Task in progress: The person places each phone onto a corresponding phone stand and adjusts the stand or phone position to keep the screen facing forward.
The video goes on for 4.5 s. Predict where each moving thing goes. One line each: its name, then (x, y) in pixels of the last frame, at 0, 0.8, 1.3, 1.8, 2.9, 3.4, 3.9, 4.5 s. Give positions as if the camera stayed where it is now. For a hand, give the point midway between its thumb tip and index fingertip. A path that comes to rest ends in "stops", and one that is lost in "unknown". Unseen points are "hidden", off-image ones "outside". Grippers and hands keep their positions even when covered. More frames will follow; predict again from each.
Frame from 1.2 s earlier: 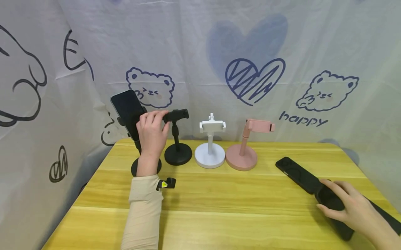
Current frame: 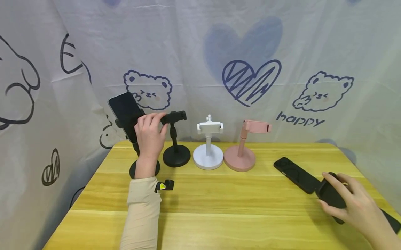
black smartphone: (332, 197) (329, 191) (314, 180) (302, 177) (288, 176) (280, 174) (272, 174) (264, 173)
right hand: (314, 185) (311, 184) (296, 176) (285, 174) (272, 174) (265, 173) (258, 173) (250, 173)

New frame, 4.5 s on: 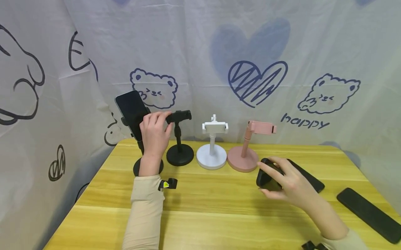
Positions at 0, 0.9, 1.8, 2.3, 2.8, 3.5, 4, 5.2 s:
black smartphone: (269, 174) (255, 174) (245, 171) (243, 169) (239, 168) (240, 168) (230, 165) (211, 152)
right hand: (255, 174) (242, 172) (233, 170) (230, 168) (227, 168) (227, 168) (218, 165) (200, 152)

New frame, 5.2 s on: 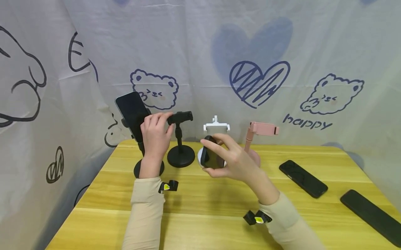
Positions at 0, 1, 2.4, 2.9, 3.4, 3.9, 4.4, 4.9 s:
black smartphone: (212, 153) (199, 142) (192, 129) (190, 127) (183, 125) (181, 123) (179, 120) (179, 119)
right hand: (202, 154) (188, 137) (183, 121) (181, 118) (176, 115) (173, 111) (171, 107) (172, 106)

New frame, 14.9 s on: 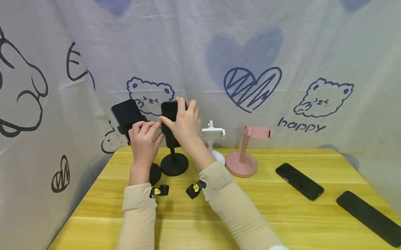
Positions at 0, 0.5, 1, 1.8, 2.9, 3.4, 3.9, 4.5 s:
black phone stand: (173, 151) (173, 151) (173, 151) (166, 157) stops
left hand: (163, 126) (163, 127) (162, 129) (164, 125) (198, 135) (206, 138) (204, 136) (202, 134)
right hand: (169, 109) (170, 110) (171, 110) (191, 119) (257, 137) (285, 142) (289, 142) (289, 146)

